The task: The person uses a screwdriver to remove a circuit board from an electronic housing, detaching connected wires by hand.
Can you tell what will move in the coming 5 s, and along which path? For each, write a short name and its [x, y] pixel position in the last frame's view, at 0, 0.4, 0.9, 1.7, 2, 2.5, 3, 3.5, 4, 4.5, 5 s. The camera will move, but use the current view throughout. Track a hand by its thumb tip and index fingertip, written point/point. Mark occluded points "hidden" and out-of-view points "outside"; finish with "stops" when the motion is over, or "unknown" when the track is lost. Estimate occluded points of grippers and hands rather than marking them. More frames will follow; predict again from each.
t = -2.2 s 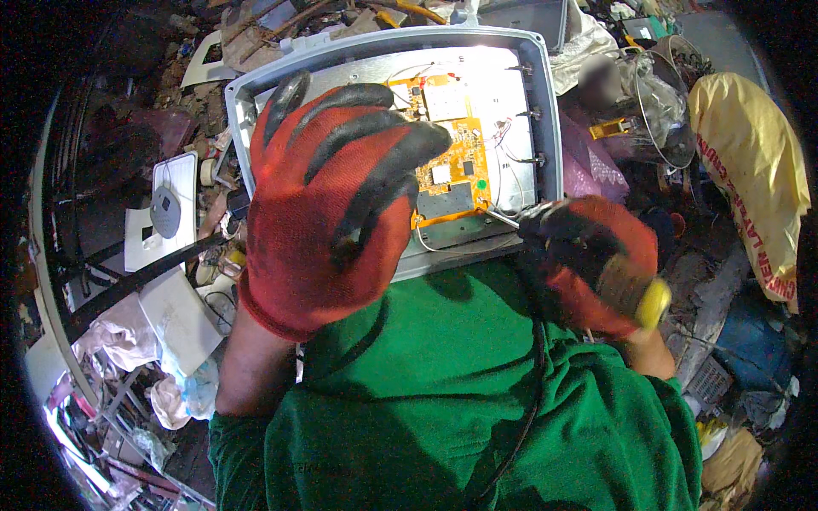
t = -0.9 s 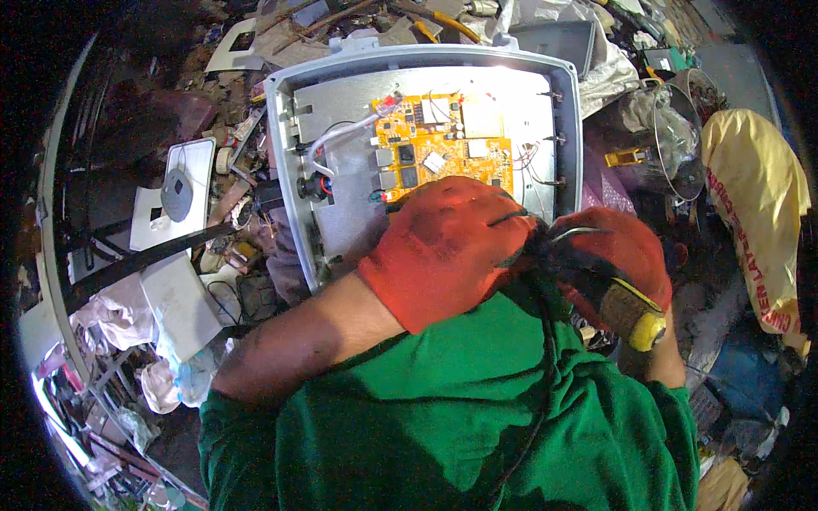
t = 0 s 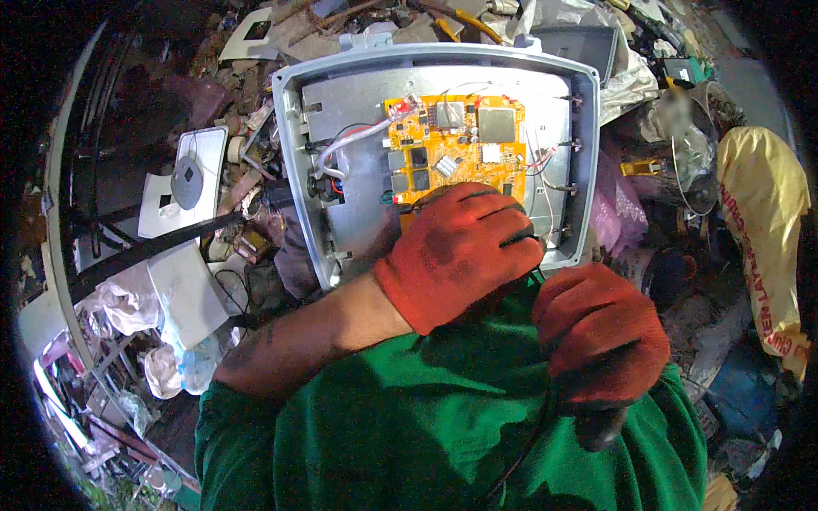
yellow and black screwdriver: [591, 390] [596, 328] [596, 329] [573, 297] [583, 297] [599, 348] [594, 323] [610, 321] [604, 308] [590, 344] [576, 315]
left hand: [518, 268]/[527, 254] [524, 267]/[534, 250] [532, 260]/[543, 251] [537, 270]/[545, 257] [543, 265]/[548, 256] [516, 286]/[543, 268] [503, 263]/[538, 214] [497, 253]/[514, 212] [514, 280]/[549, 241] [526, 287]/[542, 251] [504, 267]/[525, 225]
right hand: [587, 431]/[568, 396] [581, 370]/[613, 294] [601, 364]/[604, 306] [578, 348]/[569, 304] [592, 365]/[611, 304] [571, 403]/[584, 370] [571, 406]/[602, 347] [593, 383]/[635, 299] [595, 379]/[631, 323] [570, 409]/[612, 371] [546, 311]/[563, 248]

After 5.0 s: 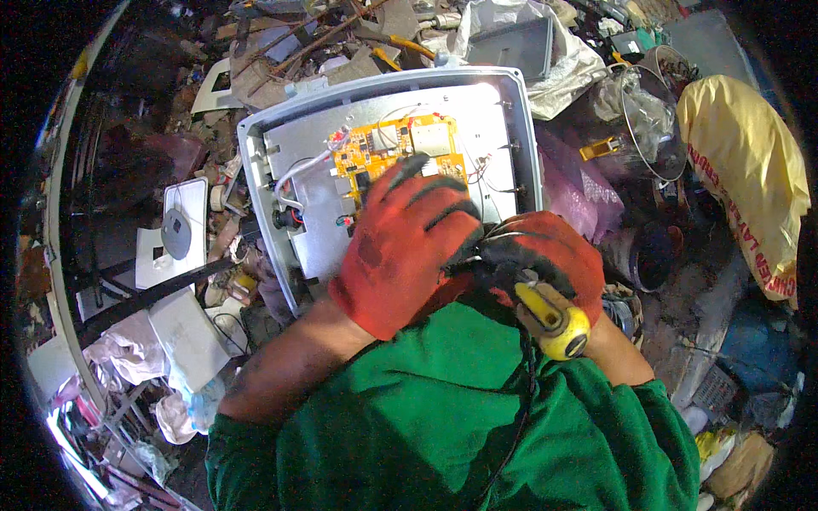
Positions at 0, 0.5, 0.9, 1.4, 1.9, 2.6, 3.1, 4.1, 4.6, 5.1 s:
yellow and black screwdriver: [530, 300] [586, 263] [591, 248] [575, 235] [603, 223] [456, 151] [486, 134] [464, 180] [564, 264] [488, 255]
orange circuit board: [399, 166] [399, 166] [399, 166] [399, 166] [399, 177] [400, 189] [392, 220] [335, 186] [288, 245] [287, 235]
thin white wire: hidden hidden hidden hidden [470, 251] [470, 251] [477, 291] [437, 228] hidden hidden
left hand: [458, 268]/[467, 224] [448, 256]/[461, 223] [455, 254]/[463, 230] [457, 241]/[457, 207] [429, 239]/[443, 186] [391, 240]/[362, 111] [354, 199]/[346, 151] [263, 205]/[269, 165] [264, 263]/[245, 227] [262, 274]/[257, 246]
right hand: [501, 301]/[503, 238] [524, 290]/[537, 215] [539, 273]/[569, 214] [534, 271]/[562, 211] [552, 264]/[564, 208] [486, 195]/[488, 161] [498, 182]/[500, 159] [473, 248]/[459, 217] [573, 289]/[554, 239] [510, 289]/[514, 222]

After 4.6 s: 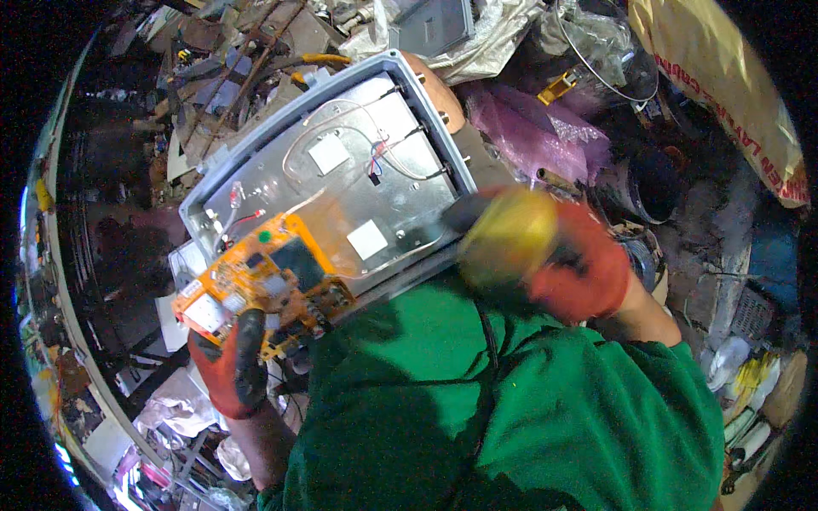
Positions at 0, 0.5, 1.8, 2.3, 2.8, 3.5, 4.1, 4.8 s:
yellow and black screwdriver: [505, 243] [415, 256] [431, 277] [490, 283] [487, 328] [571, 354] [561, 267] [460, 256]
orange circuit board: [266, 287] [264, 278] [330, 273] [350, 291] [413, 227] [325, 262] [340, 257] [216, 293]
grey electronic housing: [332, 198] [332, 198] [332, 198] [332, 198] [332, 198] [340, 207] [311, 190] [328, 190]
left hand: [244, 313]/[223, 286] [251, 320]/[239, 298] [320, 299]/[297, 273] [340, 322]/[300, 282] [406, 292]/[377, 198] [368, 261]/[307, 250] [363, 275]/[301, 243] [210, 287]/[158, 263]
right hand: [520, 270]/[489, 218] [453, 285]/[433, 216] [454, 321]/[407, 272] [487, 328]/[439, 288] [486, 344]/[433, 306] [530, 347]/[476, 312] [440, 281]/[410, 200] [437, 277]/[398, 223]

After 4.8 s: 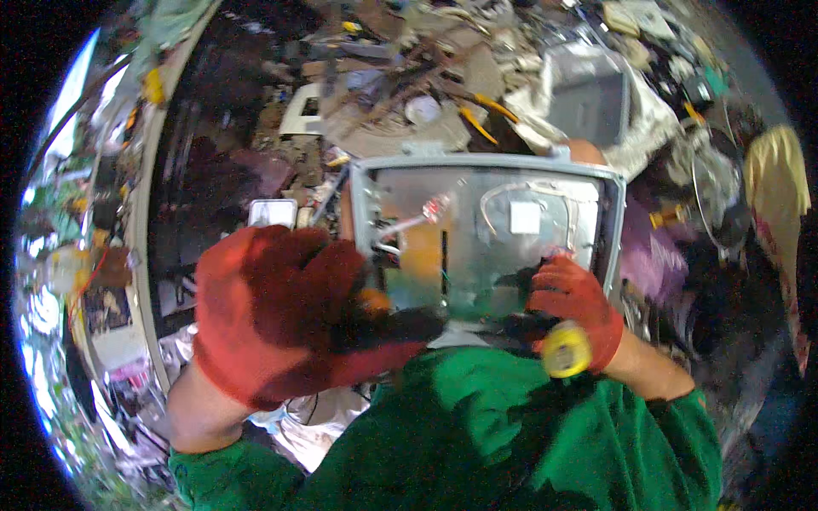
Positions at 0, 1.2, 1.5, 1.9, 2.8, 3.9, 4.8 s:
yellow and black screwdriver: [556, 342] [487, 300] stops
orange circuit board: [371, 303] [280, 152] [209, 153] [283, 132] [680, 52] hidden hidden
grey electronic housing: [486, 249] [470, 277] [470, 277] [470, 277] [481, 292] [448, 181] [475, 244]
thin green wire: hidden [383, 157] [441, 230] hidden hidden hidden [474, 260]
left hand: [383, 304]/[335, 258] [192, 109]/[182, 84] [157, 132]/[148, 96] [185, 113]/[218, 100] [449, 208]/[414, 172] [418, 155]/[397, 149] [330, 214]/[322, 186]
right hand: [538, 355]/[529, 302] [404, 208]/[377, 157] [441, 219]/[440, 226] [465, 245]/[470, 116] [719, 126]/[733, 87] unknown

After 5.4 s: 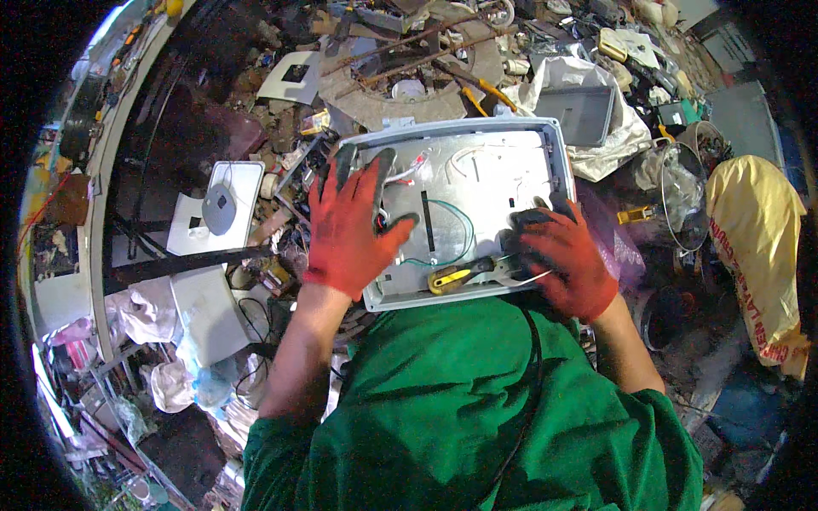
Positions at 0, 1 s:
thin green wire: [463, 230] [449, 248]
grey cable with red connectors: [401, 175] [355, 176]
left hand: [400, 216]/[375, 158] [349, 191]/[340, 156]
right hand: [535, 272]/[528, 230] [486, 247]/[464, 223]

